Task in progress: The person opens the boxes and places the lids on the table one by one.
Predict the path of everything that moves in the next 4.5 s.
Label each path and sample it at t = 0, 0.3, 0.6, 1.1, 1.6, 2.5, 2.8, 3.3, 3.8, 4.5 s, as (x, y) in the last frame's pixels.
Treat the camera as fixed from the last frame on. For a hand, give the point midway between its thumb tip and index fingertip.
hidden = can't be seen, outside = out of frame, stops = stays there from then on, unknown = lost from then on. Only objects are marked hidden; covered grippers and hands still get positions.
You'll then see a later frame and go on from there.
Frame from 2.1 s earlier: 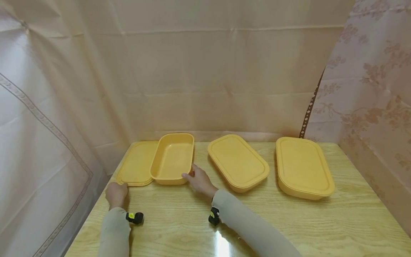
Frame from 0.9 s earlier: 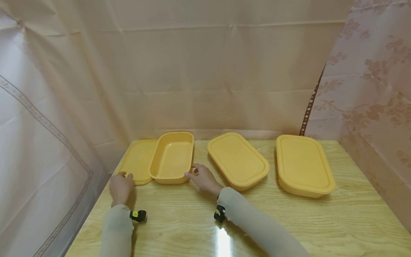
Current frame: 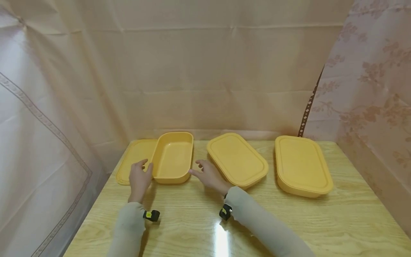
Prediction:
left hand: (150, 162) (155, 158) (158, 157) (163, 154) (169, 152) (181, 145) (191, 145) (204, 148) (212, 152) (218, 158)
right hand: (193, 166) (194, 164) (194, 163) (196, 157) (199, 153) (212, 150) (214, 149) (221, 149) (228, 150) (239, 153)

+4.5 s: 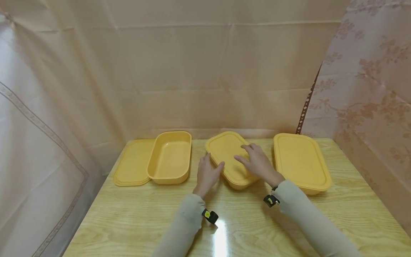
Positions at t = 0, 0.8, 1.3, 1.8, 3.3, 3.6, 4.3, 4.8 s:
left hand: (217, 157) (218, 162) (221, 164) (224, 167) (222, 166) (220, 164) (220, 163) (224, 162)
right hand: (239, 152) (249, 154) (254, 155) (254, 158) (255, 164) (255, 168) (254, 173) (258, 172)

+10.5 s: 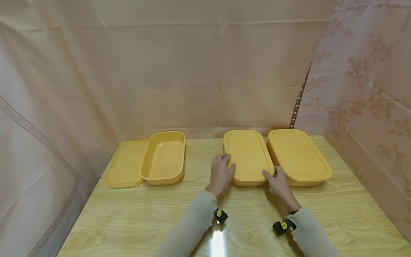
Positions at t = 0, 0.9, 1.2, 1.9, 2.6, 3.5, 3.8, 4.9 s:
left hand: (233, 159) (258, 173) (260, 178) (256, 178) (256, 178) (254, 179) (256, 181) (258, 181)

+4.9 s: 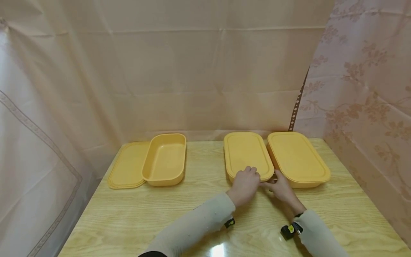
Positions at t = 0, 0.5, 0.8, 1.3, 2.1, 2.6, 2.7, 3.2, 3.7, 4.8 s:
yellow plastic lid: (248, 156) (248, 153) (247, 151) (246, 148) (239, 143) (234, 141) (233, 141) (228, 142) (223, 144) (221, 151)
left hand: (257, 182) (255, 177) (252, 174) (249, 172) (243, 169) (237, 167) (236, 167) (231, 165) (227, 166) (224, 171)

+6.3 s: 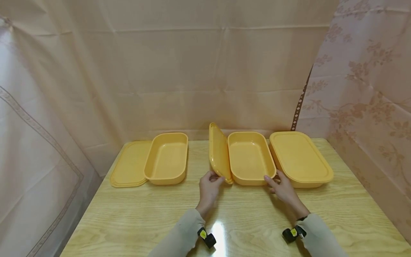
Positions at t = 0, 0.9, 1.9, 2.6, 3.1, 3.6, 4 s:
yellow plastic lid: (220, 153) (215, 155) (212, 157) (211, 159) stops
left hand: (223, 176) (218, 179) (214, 182) (214, 183) stops

